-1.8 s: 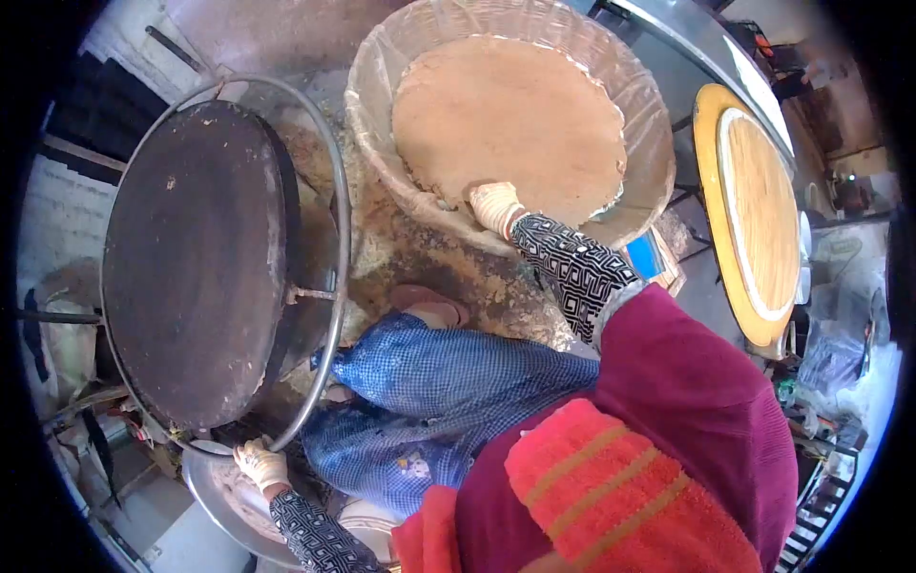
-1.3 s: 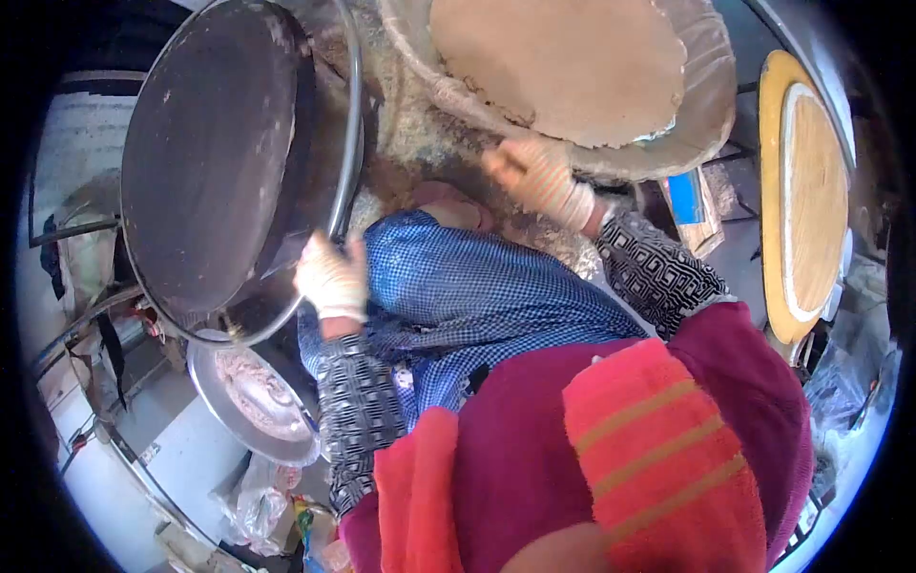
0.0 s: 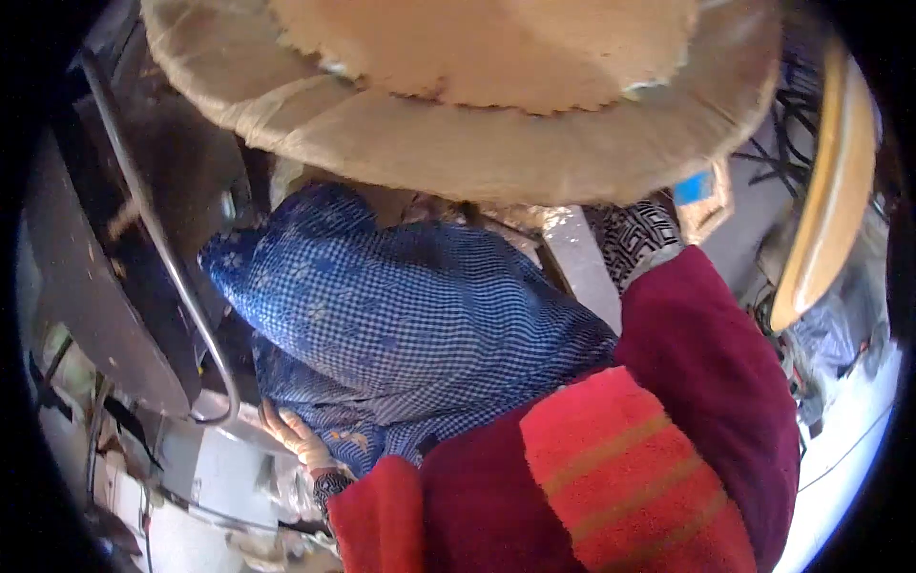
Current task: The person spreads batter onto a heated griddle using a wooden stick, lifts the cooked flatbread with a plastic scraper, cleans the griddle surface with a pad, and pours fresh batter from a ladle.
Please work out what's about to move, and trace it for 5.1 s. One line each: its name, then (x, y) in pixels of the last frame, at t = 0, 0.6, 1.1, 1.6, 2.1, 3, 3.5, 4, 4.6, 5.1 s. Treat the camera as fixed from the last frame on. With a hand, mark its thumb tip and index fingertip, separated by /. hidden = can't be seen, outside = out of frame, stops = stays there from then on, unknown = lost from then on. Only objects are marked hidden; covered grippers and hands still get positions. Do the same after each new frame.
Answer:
round black griddle with metal ring: (93, 279) (93, 279) (93, 279) (93, 279) (93, 279) (93, 279) (111, 288) stops
dark square cleaning pad: hidden hidden (566, 213) (560, 484) outside (117, 359) (89, 257) (163, 403) (176, 415) (65, 226)
left hand: (285, 411)/(264, 400) (285, 408)/(265, 398) (275, 398)/(245, 398) (491, 438)/(448, 433) (375, 538)/(338, 539) (243, 455)/(224, 456) (218, 409)/(219, 410) (343, 425)/(331, 408) (286, 419)/(257, 413) (192, 426)/(168, 430)
right hand: (562, 143)/(572, 125) (585, 120)/(597, 103) (560, 240)/(579, 189) (556, 461)/(570, 509) (409, 569)/(341, 529) (129, 372)/(110, 351) (93, 272)/(65, 230) (170, 411)/(138, 390) (190, 431)/(161, 418) (55, 254)/(44, 213)

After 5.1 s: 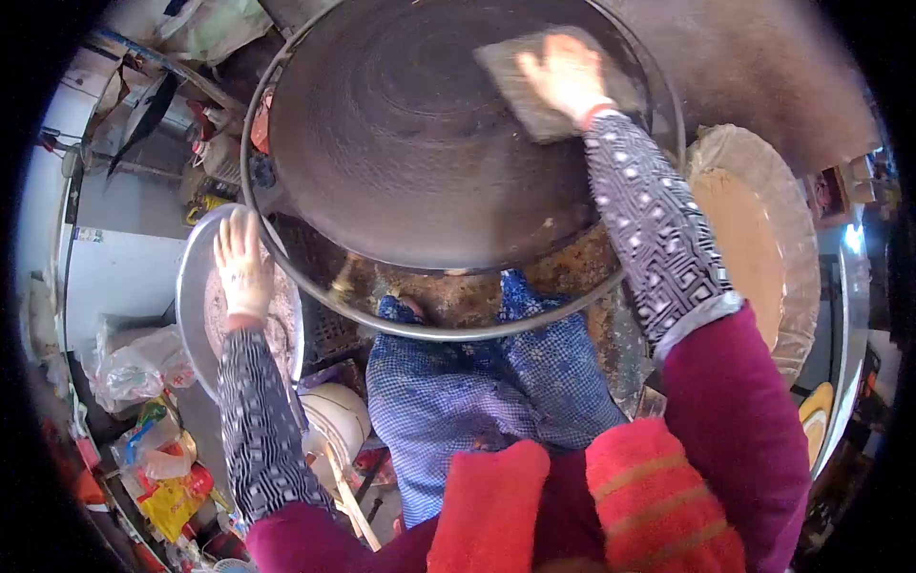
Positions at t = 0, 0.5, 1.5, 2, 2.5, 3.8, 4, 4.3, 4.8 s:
dark square cleaning pad: (555, 83) (406, 235) (418, 191) (518, 70) (418, 294) (670, 422) hidden hidden hidden
left hand: (267, 254)/(255, 215) (574, 366)/(578, 329) (415, 402)/(393, 371) (396, 399)/(376, 371) (360, 340)/(396, 312) outside outside outside outside/(570, 567)
right hand: (526, 58)/(554, 43) (364, 249)/(364, 187) (379, 191)/(390, 141) (485, 48)/(514, 43) (365, 340)/(365, 273) (648, 419)/(645, 418) (650, 419)/(647, 411) (585, 449)/(580, 438) (568, 454)/(568, 447)

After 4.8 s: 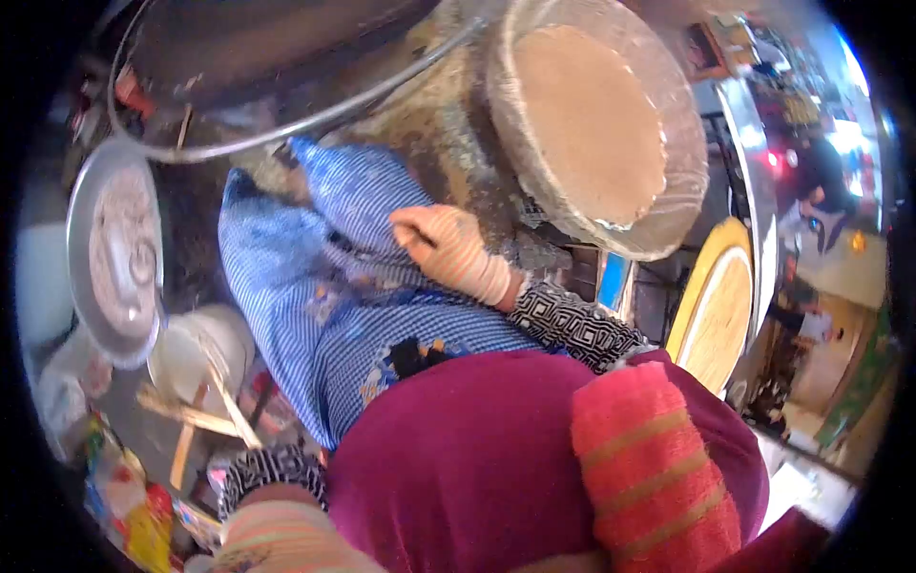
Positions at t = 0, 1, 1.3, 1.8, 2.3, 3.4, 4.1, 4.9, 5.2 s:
long wooden spreading stick: (235, 408) (235, 408) (235, 408) (270, 342) (204, 293) (220, 128) (151, 202) (436, 30) outside
metal ladle with blue handle: (152, 294) (152, 294) (152, 294) (152, 294) (152, 294) (138, 261) (118, 261) (81, 261) (156, 57)
left hand: (422, 386)/(429, 351) outside (341, 531)/(319, 481) (306, 547)/(278, 519) (198, 461)/(213, 436) (156, 308)/(143, 290) (174, 236)/(179, 227) (87, 325)/(93, 317) (129, 169)/(143, 140)
right hand: (401, 232)/(397, 221) (353, 233)/(344, 219) (254, 339)/(246, 333) (238, 420)/(231, 412) (231, 306)/(234, 285) (230, 273)/(233, 274) (216, 283)/(221, 281) (437, 131)/(432, 140) (419, 40)/(423, 49)

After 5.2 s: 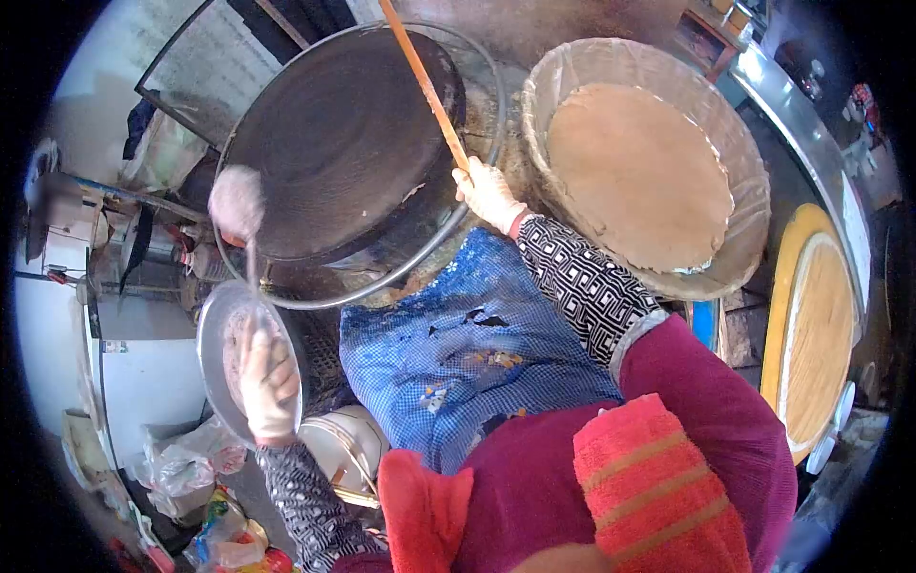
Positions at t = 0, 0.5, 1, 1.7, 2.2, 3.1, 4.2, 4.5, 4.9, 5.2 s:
long wooden spreading stick: (426, 89) (431, 82) (430, 86) (379, 146) (342, 198) (392, 178) (371, 163) (375, 151) (375, 153) (364, 174)
metal ladle with blue handle: (250, 258) (348, 199) (278, 187) hidden hidden (296, 407) stops
left hand: (260, 336)/(263, 313) (338, 274)/(323, 251) (328, 278)/(296, 260) unknown

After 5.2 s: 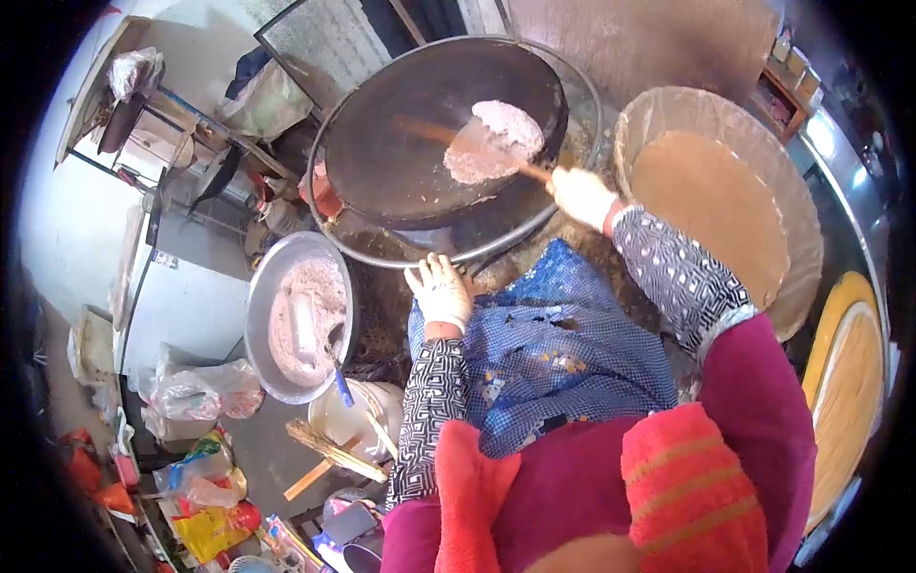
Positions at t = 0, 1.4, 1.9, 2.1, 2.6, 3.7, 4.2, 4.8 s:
round black griddle with metal ring: (444, 132) (423, 146) (428, 149) (431, 153) (431, 158) (435, 130) (426, 133) (423, 143)
long wooden spreading stick: (479, 148) (495, 135) (494, 128) (506, 132) (484, 153) (490, 122) (515, 148) (517, 148)
left hand: (465, 279)/(440, 255) (455, 279)/(439, 255) (444, 275)/(418, 258) (423, 276)/(401, 260) (463, 278)/(445, 255) (418, 272)/(395, 261) (471, 276)/(448, 251) (429, 279)/(412, 259)
right hand: (554, 183)/(563, 185) (562, 169)/(576, 169) (560, 168)/(574, 166) (569, 166)/(583, 165) (562, 183)/(576, 181) (558, 162)/(568, 161) (567, 183)/(580, 182) (566, 179)/(578, 179)

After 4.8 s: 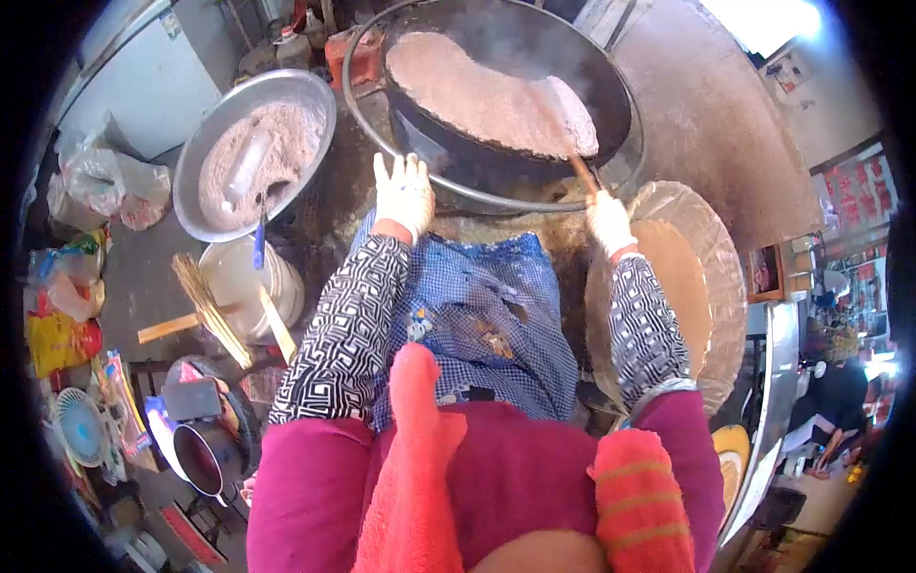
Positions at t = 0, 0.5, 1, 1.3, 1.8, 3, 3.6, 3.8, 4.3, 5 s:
round black griddle with metal ring: (505, 79) (507, 73) (513, 70) (511, 72) (501, 80) (504, 115) (504, 106) (504, 93) (509, 69) (503, 77)
long wooden spreading stick: (570, 143) (571, 115) (573, 113) (575, 132) (570, 124) (574, 129) (583, 131) (578, 127) (575, 118) (543, 120)
left hand: (424, 191)/(419, 163) (477, 219)/(472, 186) (444, 205)/(439, 171) (427, 193)/(416, 161) (401, 168)/(393, 149) (449, 201)/(443, 172) (430, 188)/(419, 157) (418, 181)/(407, 152) (462, 211)/(458, 177) (422, 182)/(421, 158)
right hand: (589, 197)/(597, 204) (595, 183)/(602, 190) (600, 181)/(606, 189) (597, 189)/(605, 197) (597, 192)/(605, 199) (596, 188)/(605, 198) (601, 181)/(608, 188) (598, 185)/(604, 192) (595, 183)/(601, 191) (588, 190)/(597, 194)

